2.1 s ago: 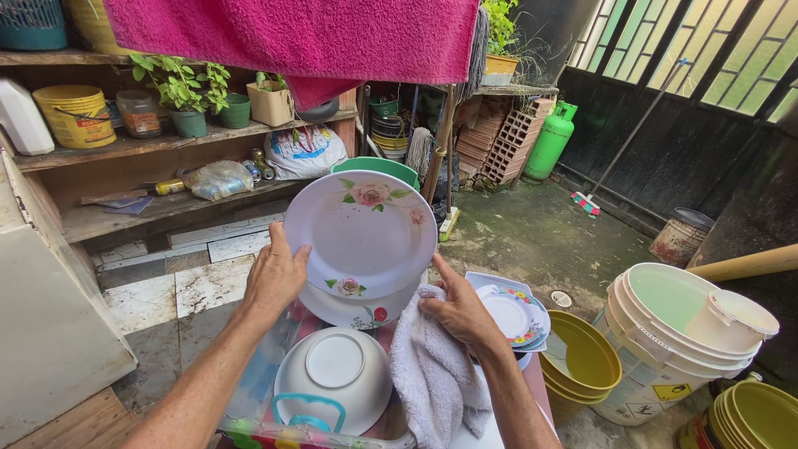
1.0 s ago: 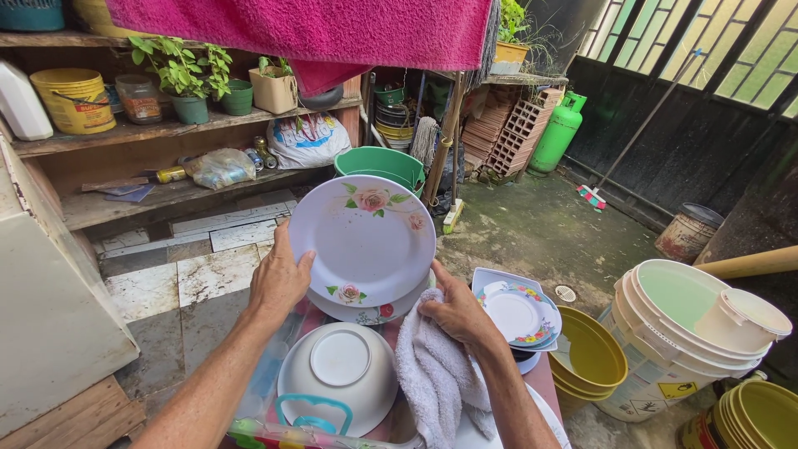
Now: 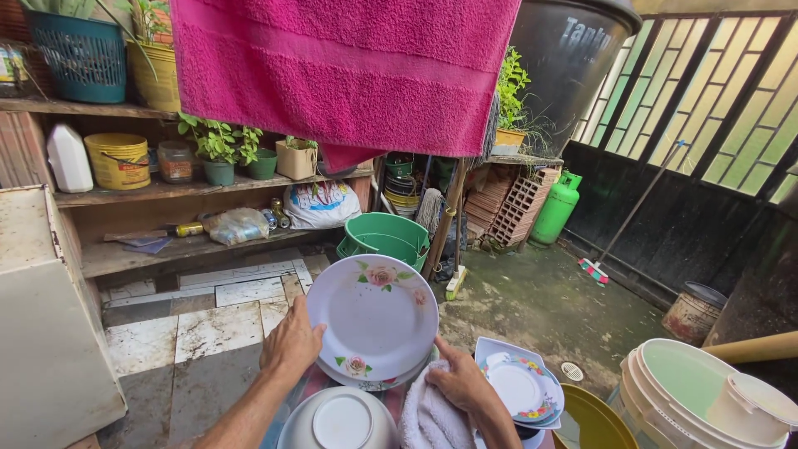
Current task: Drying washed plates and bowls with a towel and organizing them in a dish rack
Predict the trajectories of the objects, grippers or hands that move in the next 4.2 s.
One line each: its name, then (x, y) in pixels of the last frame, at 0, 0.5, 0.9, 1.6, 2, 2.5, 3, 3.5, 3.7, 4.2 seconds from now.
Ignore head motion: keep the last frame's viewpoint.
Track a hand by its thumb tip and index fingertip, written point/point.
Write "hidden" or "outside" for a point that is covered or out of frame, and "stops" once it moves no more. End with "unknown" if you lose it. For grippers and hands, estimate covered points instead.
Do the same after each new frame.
white towel: (431, 412) (429, 412) (432, 413) (427, 418) (430, 425) (445, 433) (456, 448) outside outside outside
left hand: (324, 328)/(306, 310) (326, 330)/(304, 315) (326, 328)/(304, 316) (325, 333)/(302, 310) (328, 333)/(304, 310) (345, 332)/(316, 295) (417, 392)/(398, 339) outside/(453, 389) outside/(490, 407) outside
right hand: (433, 377)/(435, 334) (432, 377)/(432, 336) (434, 376)/(432, 336) (435, 374)/(434, 337) (429, 362)/(448, 350) (457, 380)/(455, 387) (478, 390)/(474, 392) (502, 418)/(502, 413) (512, 437)/(513, 427) outside

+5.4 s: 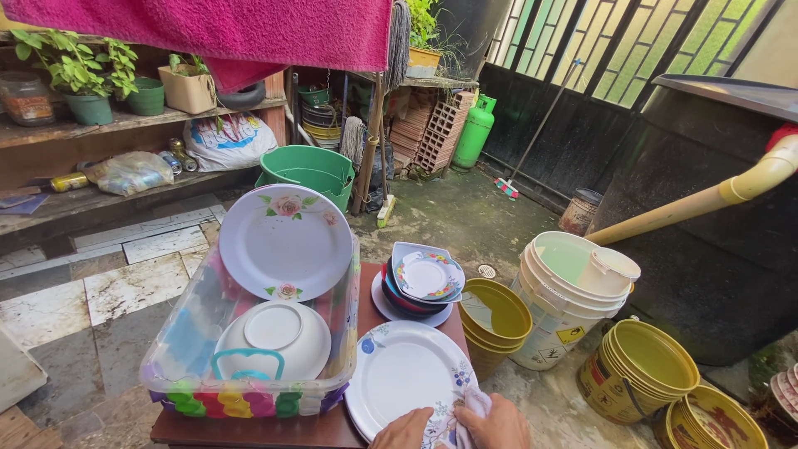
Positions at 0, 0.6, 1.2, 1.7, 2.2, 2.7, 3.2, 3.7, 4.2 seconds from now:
white towel: (468, 415) (470, 421) (486, 424) (503, 429) (514, 431) (527, 429) (527, 417) (489, 393) (470, 369)
white plate with blue flowers: (413, 380) (415, 388) (429, 390) (448, 392) (454, 392) (456, 381) (434, 377) (428, 379) (407, 383)
left hand: (443, 445)/(433, 409) outside/(431, 418) outside/(425, 419) (433, 448)/(416, 405) (420, 422)/(387, 377) (393, 386)/(383, 358) (360, 377)/(353, 361) (358, 383)/(355, 356) (357, 387)/(358, 363)
right hand: (457, 408)/(484, 415) (452, 408)/(483, 411) (472, 412)/(502, 406) (493, 416)/(505, 402) (497, 424)/(508, 411) (506, 423)/(516, 408) (517, 396)/(530, 394) (494, 367)/(511, 358) (404, 355)/(415, 322)

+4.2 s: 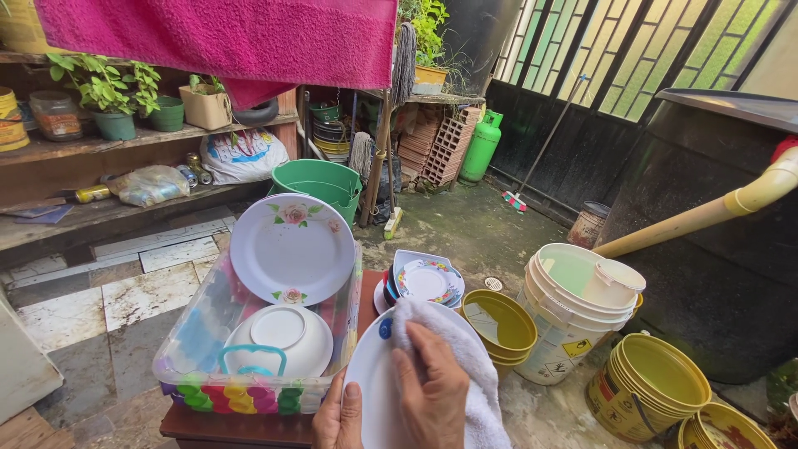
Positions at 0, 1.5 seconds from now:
white towel: (459, 368) (423, 373)
white plate with blue flowers: (401, 384) (419, 381)
left hand: (352, 386)/(355, 364) (340, 391)/(337, 360)
right hand: (396, 354)/(407, 322) (350, 384)/(343, 337)

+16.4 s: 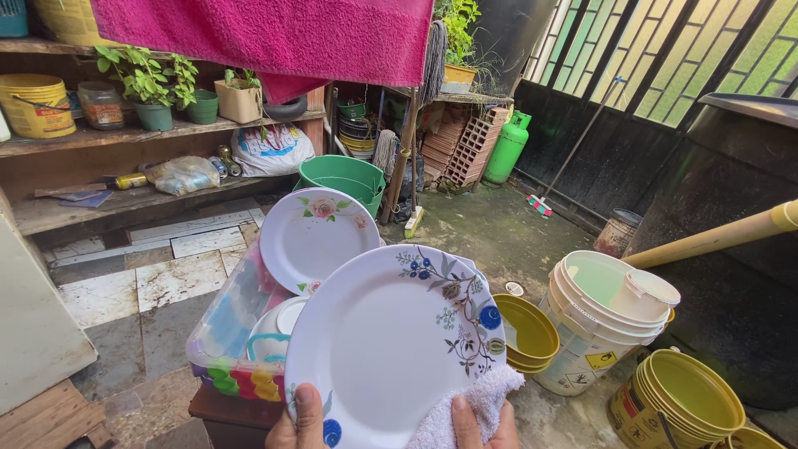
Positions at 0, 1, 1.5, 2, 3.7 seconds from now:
white towel: (468, 407) (478, 384) (457, 363) (436, 353) (377, 379)
white plate with blue flowers: (395, 355) (401, 370) (398, 368) (407, 372) hidden
left hand: (303, 386)/(320, 396) (313, 376)/(322, 373) (290, 378)/(315, 378) (303, 379)/(318, 427) unknown
right hand: (459, 396)/(509, 404) (482, 372)/(517, 332) (469, 350)/(485, 295) (439, 336)/(441, 277) (279, 409)/(310, 355)

